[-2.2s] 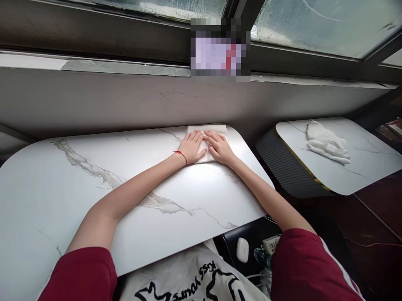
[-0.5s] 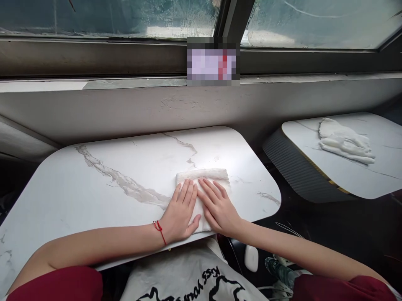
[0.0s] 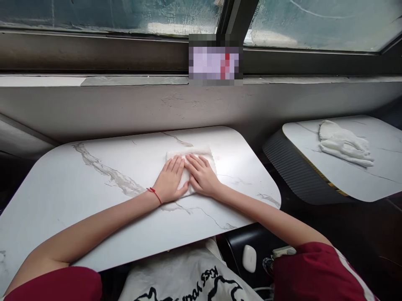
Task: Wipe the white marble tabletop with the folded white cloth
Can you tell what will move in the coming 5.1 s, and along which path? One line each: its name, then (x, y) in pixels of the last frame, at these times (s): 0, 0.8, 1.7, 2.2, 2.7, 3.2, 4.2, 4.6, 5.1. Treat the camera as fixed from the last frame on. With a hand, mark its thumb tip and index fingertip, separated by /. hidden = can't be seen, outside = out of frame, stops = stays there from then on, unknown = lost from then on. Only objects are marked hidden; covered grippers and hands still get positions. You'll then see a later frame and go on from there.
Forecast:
folded white cloth: (190, 171) (167, 147) (167, 149) (158, 166) (110, 220) (91, 167) (74, 200) (21, 263) (73, 175)
left hand: (187, 182)/(184, 160) (166, 155)/(162, 140) (163, 158)/(157, 143) (155, 179)/(148, 161) (100, 234)/(99, 209) (78, 173)/(83, 162) (50, 208)/(53, 193) (21, 282)/outside (63, 182)/(67, 175)
right hand: (190, 176)/(182, 164) (168, 149)/(160, 143) (165, 152)/(157, 146) (157, 173)/(148, 162) (101, 236)/(95, 212) (82, 177)/(78, 164) (53, 213)/(48, 195) (29, 282)/(11, 268) (67, 187)/(61, 175)

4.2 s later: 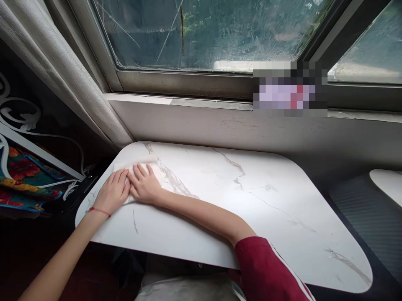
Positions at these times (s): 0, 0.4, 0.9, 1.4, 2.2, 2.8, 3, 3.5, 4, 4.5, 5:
folded white cloth: (139, 181) (107, 213) (142, 162) (164, 167) (173, 184) (197, 155) (197, 155) (208, 199) (221, 228) (229, 209) (228, 192)
left hand: (127, 181)/(129, 171) (105, 226)/(102, 203) (136, 165)/(138, 160) (159, 169)/(158, 160) (167, 186)/(167, 176) (190, 164)/(189, 152) (191, 164)/(189, 155) (208, 190)/(203, 183) (223, 226)/(220, 206) (229, 203)/(226, 178) (226, 187)/(225, 165)
right hand: (128, 185)/(127, 171) (107, 229)/(101, 214) (138, 169)/(136, 159) (162, 174)/(159, 164) (175, 189)/(167, 176) (197, 160)/(192, 151) (196, 162)/(191, 153) (215, 191)/(209, 197) (220, 234)/(211, 214) (224, 214)/(218, 187) (224, 196)/(215, 178)

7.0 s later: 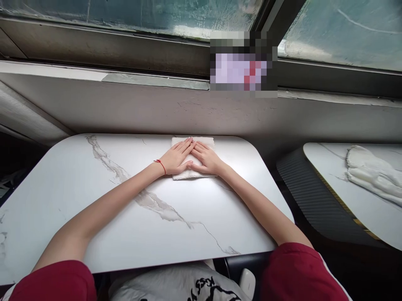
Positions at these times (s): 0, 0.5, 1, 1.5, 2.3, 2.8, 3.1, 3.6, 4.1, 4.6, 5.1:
folded white cloth: (193, 157) (211, 196) (224, 229) (221, 221) (207, 182) (205, 161) (203, 154) (200, 149) (204, 153) (230, 199) (241, 201)
left hand: (191, 162)/(195, 143) (208, 205)/(217, 180) (219, 242)/(236, 215) (217, 233)/(232, 205) (203, 189)/(212, 168) (201, 164)/(208, 148) (199, 156)/(205, 141) unknown
right hand: (186, 165)/(183, 150) (203, 206)/(200, 183) (214, 241)/(213, 215) (213, 234)/(210, 206) (201, 190)/(197, 176) (200, 166)/(196, 155) (198, 158)/(195, 147) (196, 153)/(193, 145) (199, 159)/(196, 149) (223, 206)/(221, 187) (241, 207)/(232, 189)

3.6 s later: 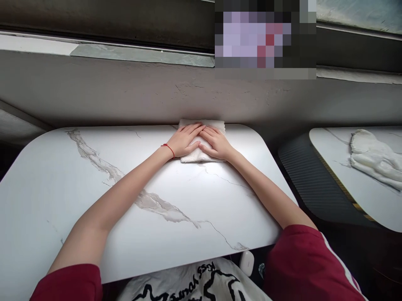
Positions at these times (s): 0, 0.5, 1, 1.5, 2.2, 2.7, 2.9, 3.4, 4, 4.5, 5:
folded white cloth: (203, 140) (207, 145) (239, 195) (250, 196) (232, 143) (229, 137) (229, 137) (234, 146) (271, 199) (258, 173) (233, 137)
right hand: (199, 145)/(194, 136) (203, 152)/(199, 141) (232, 203)/(229, 184) (250, 202)/(240, 184) (234, 144)/(225, 138) (233, 135)/(223, 130) (232, 135)/(222, 130) (237, 147)/(227, 137) (272, 202)/(266, 184) (261, 174)/(251, 161) (235, 138)/(226, 131)

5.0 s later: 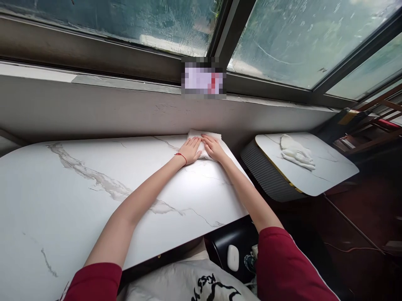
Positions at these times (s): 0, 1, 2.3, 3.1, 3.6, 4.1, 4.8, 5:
folded white cloth: (204, 145) (203, 157) (173, 160) (157, 150) (157, 153) (138, 189) (114, 232) (110, 207)
left hand: (201, 152)/(201, 140) (193, 165)/(196, 152) (163, 171)/(165, 156) (147, 159)/(149, 146) (146, 162)/(148, 149) (124, 206)/(124, 186) (102, 258)/(93, 231) (97, 230)/(92, 204)
right hand: (206, 145)/(199, 140) (201, 158)/(196, 150) (167, 166)/(165, 155) (152, 153)/(148, 147) (150, 156)/(148, 149) (127, 197)/(123, 181) (103, 251)/(93, 225) (99, 220)/(90, 203)

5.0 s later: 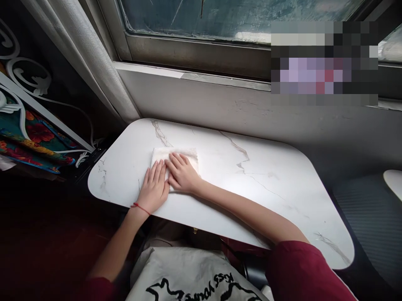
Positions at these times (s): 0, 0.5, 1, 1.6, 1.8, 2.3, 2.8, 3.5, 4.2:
folded white cloth: (175, 170) (173, 136) (156, 129) (143, 133) (137, 138) (131, 151) (118, 185) (126, 165) (166, 133)
left hand: (164, 181)/(166, 162) (161, 141)/(165, 132) (145, 133)/(149, 125) (131, 131)/(135, 131) (134, 126)/(133, 123) (143, 142)/(135, 136) (131, 176)/(120, 164) (140, 157)/(130, 149) (175, 129)/(172, 123)
right hand: (167, 175)/(164, 161) (165, 138)/(165, 132) (149, 130)/(150, 126) (136, 136)/(136, 129) (129, 143)/(129, 133) (129, 160)/(125, 141) (120, 198)/(115, 183) (128, 178)/(123, 165) (164, 140)/(161, 129)

